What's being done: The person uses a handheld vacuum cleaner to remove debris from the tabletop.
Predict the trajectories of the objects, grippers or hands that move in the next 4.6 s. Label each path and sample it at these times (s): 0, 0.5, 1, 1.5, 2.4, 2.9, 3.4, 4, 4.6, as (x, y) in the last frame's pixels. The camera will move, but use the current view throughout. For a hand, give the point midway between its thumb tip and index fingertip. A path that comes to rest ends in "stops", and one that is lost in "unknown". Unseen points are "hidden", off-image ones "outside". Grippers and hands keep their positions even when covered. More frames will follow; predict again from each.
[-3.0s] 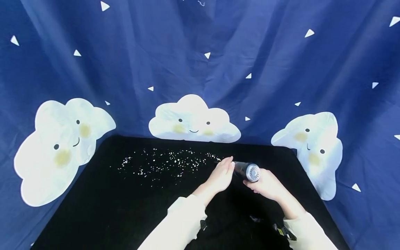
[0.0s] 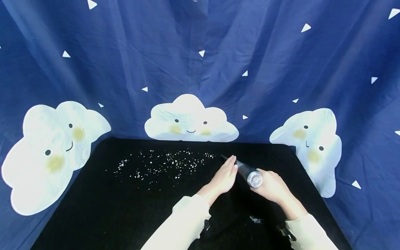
black handheld vacuum cleaner: (248, 174) (244, 173) (242, 174) (240, 174) (240, 165) (239, 164) stops
left hand: (235, 161) (231, 162) (228, 163) (226, 164) (227, 155) (226, 154) stops
right hand: (252, 184) (248, 183) (246, 185) (244, 184) (243, 174) (240, 173) (238, 171) stops

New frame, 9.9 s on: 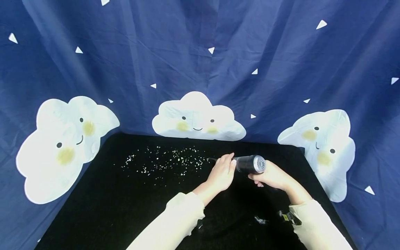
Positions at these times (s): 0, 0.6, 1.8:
left hand: (234, 157) (232, 155) (225, 160)

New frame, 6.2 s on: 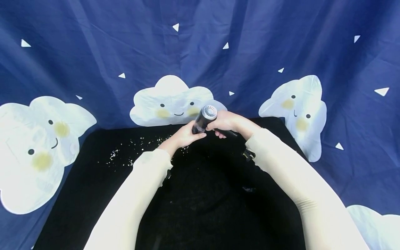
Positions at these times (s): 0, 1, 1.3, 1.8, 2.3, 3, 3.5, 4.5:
black handheld vacuum cleaner: (205, 118) (202, 120) (203, 120) (200, 120) (198, 120) (197, 118) stops
left hand: (202, 128) (199, 130) (201, 131) (198, 130) (196, 130) (194, 128) stops
right hand: (209, 130) (206, 132) (207, 132) (204, 132) (202, 131) (200, 130) stops

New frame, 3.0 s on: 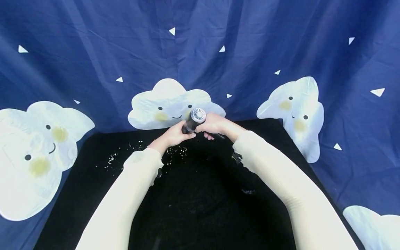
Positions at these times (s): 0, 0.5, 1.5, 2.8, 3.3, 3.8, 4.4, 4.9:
black handheld vacuum cleaner: (194, 120) (192, 122) (193, 121) (194, 120) (188, 121) (188, 122) (188, 122) (185, 124)
left hand: (192, 131) (189, 131) (190, 131) (192, 128) (185, 129) (185, 130) (185, 133) (183, 133)
right hand: (197, 132) (194, 133) (195, 133) (196, 131) (190, 132) (190, 132) (189, 133) (186, 134)

